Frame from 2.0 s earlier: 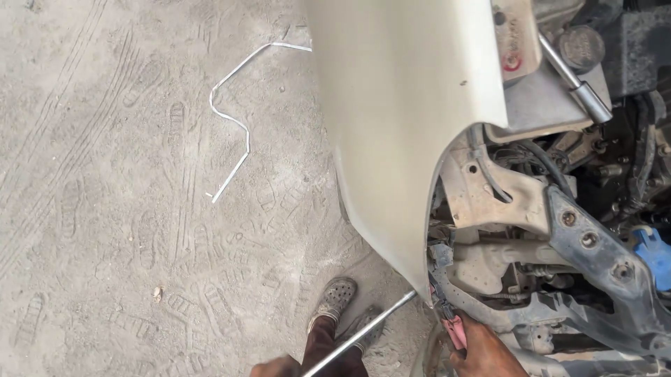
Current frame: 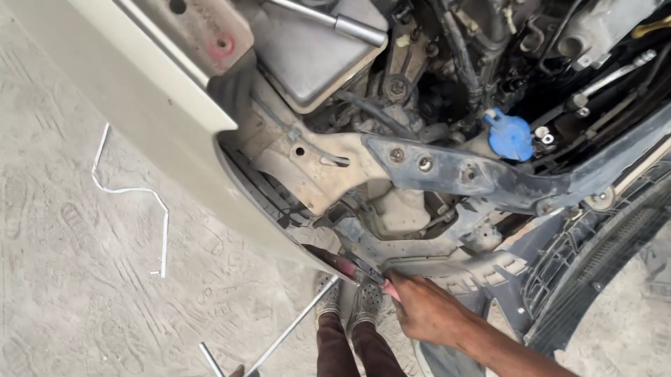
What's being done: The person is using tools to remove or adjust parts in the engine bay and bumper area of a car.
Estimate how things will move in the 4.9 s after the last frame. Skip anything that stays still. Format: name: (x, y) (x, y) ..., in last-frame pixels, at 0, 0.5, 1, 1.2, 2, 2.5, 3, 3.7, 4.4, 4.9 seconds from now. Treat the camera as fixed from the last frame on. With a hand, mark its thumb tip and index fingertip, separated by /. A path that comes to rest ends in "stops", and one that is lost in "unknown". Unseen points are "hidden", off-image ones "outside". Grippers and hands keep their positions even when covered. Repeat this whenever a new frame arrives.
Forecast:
chrome T-handle socket wrench: hidden hidden (313, 330) (313, 311) (321, 285) (316, 283) (327, 282) (294, 299) (231, 313) (219, 290)
pliers with pink handles: (386, 285) (386, 285) (383, 260) (369, 246) (368, 247) (396, 286) (387, 283) (394, 282) (389, 250) (403, 255)
right hand: (398, 301)/(386, 279) (413, 308)/(394, 285) (373, 280)/(376, 250) (361, 263)/(364, 240) (360, 261)/(363, 239) (394, 301)/(398, 286) (400, 302)/(390, 275) (388, 299)/(384, 275) (372, 257)/(382, 253) (381, 257)/(394, 254)

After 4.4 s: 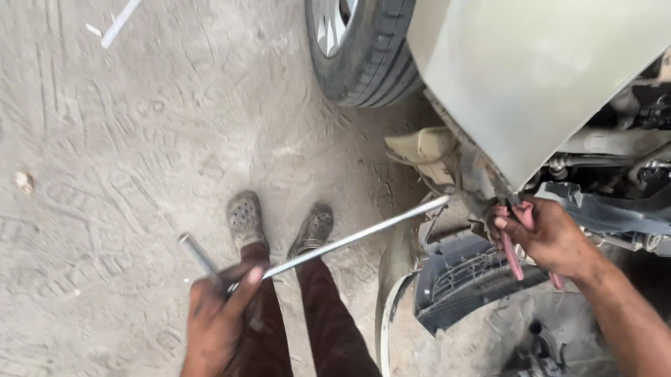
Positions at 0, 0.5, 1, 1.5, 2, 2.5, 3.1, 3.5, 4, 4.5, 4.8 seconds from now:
chrome T-handle socket wrench: (333, 247) (373, 215) (376, 218) (378, 218) (371, 217) (376, 219) (376, 219) (385, 209) (390, 219) (380, 209) (380, 209)
pliers with pink handles: (518, 222) (521, 231) (522, 231) (521, 230) (519, 229) (518, 229) (515, 225) (518, 226) (503, 234) stops
left hand: (261, 275)/(266, 271) (322, 234)/(327, 229) (321, 236)/(325, 232) (321, 238)/(326, 232) (317, 239)/(321, 229) (319, 242)/(322, 232) (329, 252)/(327, 233) (318, 214)/(302, 195) (282, 284)/(334, 246) (312, 203)/(252, 208) (329, 206)/(252, 179)
right hand: (498, 224)/(499, 224) (496, 228)/(502, 228) (498, 230)/(507, 229) (496, 230)/(505, 231) (498, 230)/(505, 230) (496, 229)/(504, 230) (495, 227)/(503, 225) (495, 225)/(500, 223) (483, 229)/(489, 241) (479, 232)/(484, 238) (479, 234)/(486, 242)

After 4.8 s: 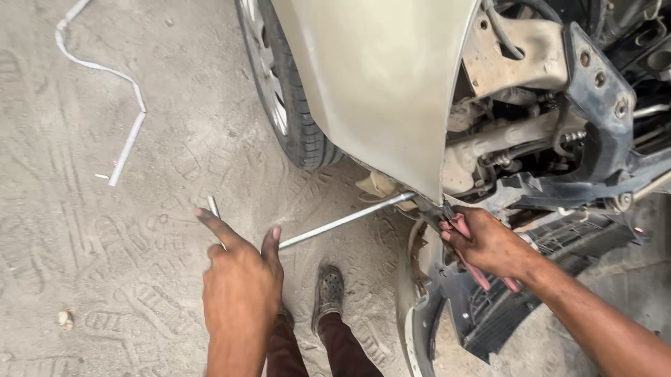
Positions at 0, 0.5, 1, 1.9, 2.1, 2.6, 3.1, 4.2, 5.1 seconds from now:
chrome T-handle socket wrench: (327, 226) (317, 254) (326, 258) (326, 263) (319, 257) (320, 252) (314, 252) (325, 255) (306, 253)
pliers with pink handles: (461, 234) (454, 229) (455, 233) (458, 232) (452, 228) (455, 226) (454, 226) (455, 228) (446, 227)
left hand: (272, 230)/(186, 214) (230, 307)/(241, 244) (257, 287)/(252, 263) (276, 326)/(259, 288) (248, 287)/(239, 273) (249, 320)/(239, 270) (239, 283)/(235, 285) (236, 299)/(250, 308) (226, 322)/(223, 287)

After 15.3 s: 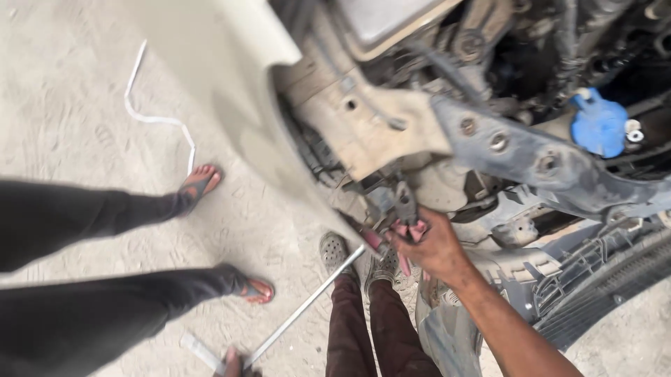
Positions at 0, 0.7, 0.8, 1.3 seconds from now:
chrome T-handle socket wrench: (298, 312) (271, 300) (269, 290) (212, 237)
pliers with pink handles: (408, 224) (408, 225) (405, 225) (393, 240)
left hand: (234, 345)/(245, 347) (241, 320)/(251, 328) (246, 309)/(254, 316) (266, 264)/(262, 254)
right hand: (388, 241)/(393, 234) (382, 237)/(383, 222) (384, 235)/(387, 220) (367, 230)/(377, 217)

